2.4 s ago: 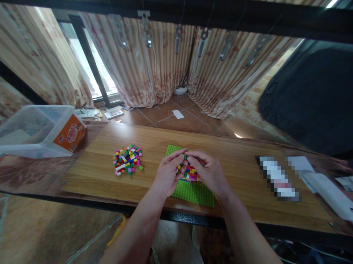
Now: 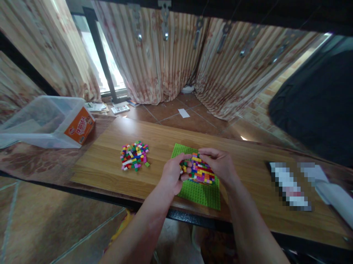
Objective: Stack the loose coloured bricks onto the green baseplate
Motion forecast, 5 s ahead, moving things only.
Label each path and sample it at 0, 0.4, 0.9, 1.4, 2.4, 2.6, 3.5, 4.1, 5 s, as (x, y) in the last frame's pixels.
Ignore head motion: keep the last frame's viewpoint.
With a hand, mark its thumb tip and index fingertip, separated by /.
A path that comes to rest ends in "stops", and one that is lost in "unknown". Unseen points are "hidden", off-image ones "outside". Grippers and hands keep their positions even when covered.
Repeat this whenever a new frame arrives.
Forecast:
small red brick: hidden hidden hidden hidden hidden (193, 155) (202, 152) hidden hidden
left hand: (185, 155)/(192, 156) (185, 155)/(191, 156) (186, 154)/(191, 156) (176, 145)/(192, 154) (193, 157)/(195, 158) stops
right hand: (199, 155)/(197, 152) (198, 153)/(197, 152) (198, 153)/(197, 151) (203, 150)/(201, 149) (201, 151)/(197, 157) (196, 153)/(191, 162) (204, 153)/(202, 154) (202, 156)/(199, 158) (200, 155)/(200, 158)

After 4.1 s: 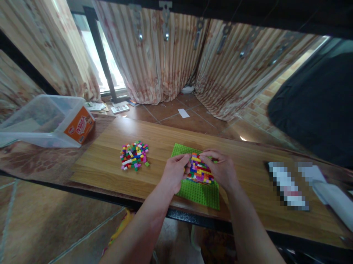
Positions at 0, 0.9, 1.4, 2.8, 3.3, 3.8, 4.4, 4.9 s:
left hand: (191, 156)/(194, 159) (193, 155)/(194, 161) (192, 156)/(194, 162) (176, 146)/(192, 149) (178, 146)/(192, 149) (183, 155)/(186, 155) (187, 157)/(189, 157) (187, 158)/(190, 157)
right hand: (201, 156)/(199, 158) (200, 155)/(200, 158) (198, 157)/(199, 158) (194, 158)/(186, 151) (197, 155)/(191, 154) (209, 155)/(203, 152) (202, 154)/(197, 155) (202, 156)/(198, 156)

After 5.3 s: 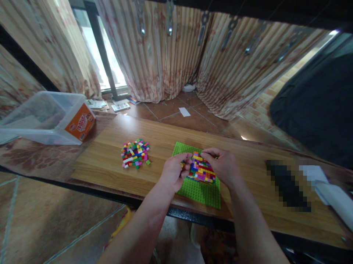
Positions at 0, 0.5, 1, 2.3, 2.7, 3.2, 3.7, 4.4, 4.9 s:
left hand: (189, 157)/(191, 156) (190, 157)/(192, 156) (188, 155)/(191, 157) (175, 141)/(195, 146) (197, 152)/(196, 156) (198, 151)/(194, 157) (192, 149)/(187, 155) (192, 151)/(188, 156) (193, 152)/(189, 157)
right hand: (202, 153)/(200, 155) (203, 153)/(199, 155) (202, 154)/(199, 155) (191, 157)/(185, 154) (199, 151)/(198, 148) (199, 152)/(198, 152) (214, 153)/(207, 150) (206, 156)/(200, 156) (205, 155)/(200, 155)

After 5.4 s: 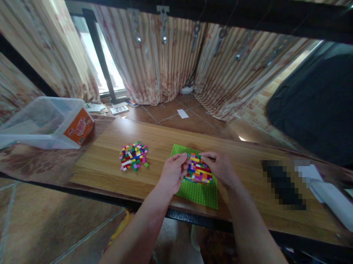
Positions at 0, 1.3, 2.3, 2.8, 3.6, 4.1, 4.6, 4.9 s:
left hand: (191, 155)/(187, 160) (193, 155)/(189, 160) (190, 153)/(188, 159) (190, 153)/(186, 160) (195, 155)/(190, 162) (198, 156)/(195, 163) stops
right hand: (201, 157)/(197, 156) (203, 156)/(198, 152) (203, 158)/(202, 159) (201, 158)/(201, 155) (207, 155)/(204, 151) (199, 160)/(195, 158) (198, 162)/(195, 158) (204, 160)/(201, 159)

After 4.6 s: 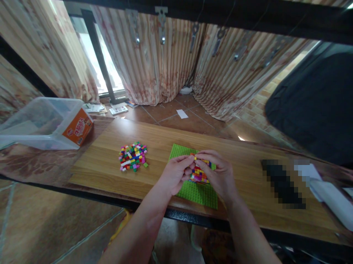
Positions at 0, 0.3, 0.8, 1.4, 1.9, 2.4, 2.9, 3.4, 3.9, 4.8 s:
handful of small coloured bricks: hidden hidden hidden hidden hidden (179, 158) (190, 163) (190, 165) (177, 164) (178, 165)
small yellow brick: (195, 157) (200, 158) (201, 161) hidden hidden hidden hidden hidden hidden hidden
left hand: (200, 158)/(195, 163) (197, 157)/(195, 163) (190, 156)/(191, 158) (191, 157)/(192, 161) (195, 156)/(192, 158) (179, 149)/(187, 147) (179, 143)/(198, 146) (179, 143)/(201, 148) (176, 152)/(183, 152) (181, 154)/(186, 153)
right hand: (198, 162)/(194, 158) (203, 160)/(200, 159) (201, 162)/(202, 161) (198, 162)/(199, 156) (198, 160)/(198, 155) (209, 152)/(206, 149) (210, 156)/(205, 152) (203, 158)/(198, 158) (211, 156)/(205, 156) (205, 156)/(198, 155)

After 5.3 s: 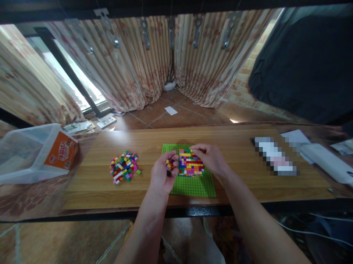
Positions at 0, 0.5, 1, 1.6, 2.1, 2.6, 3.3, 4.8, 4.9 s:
small orange brick: hidden hidden hidden (182, 154) (192, 153) (192, 152) hidden hidden hidden
left hand: (170, 153)/(174, 153) (170, 153)/(175, 152) (159, 145)/(175, 144) (160, 146)/(176, 146) (165, 151)/(171, 151) (165, 151)/(171, 151) (166, 152)/(171, 152) (164, 147)/(181, 148) (164, 146)/(181, 149)
right hand: (193, 150)/(187, 150) (193, 150)/(187, 151) (194, 148)/(189, 147) (184, 156)/(181, 157) (195, 155)/(192, 156) (194, 153)/(190, 153) (191, 149)/(189, 152) (181, 160)/(177, 160) (181, 159)/(179, 160)

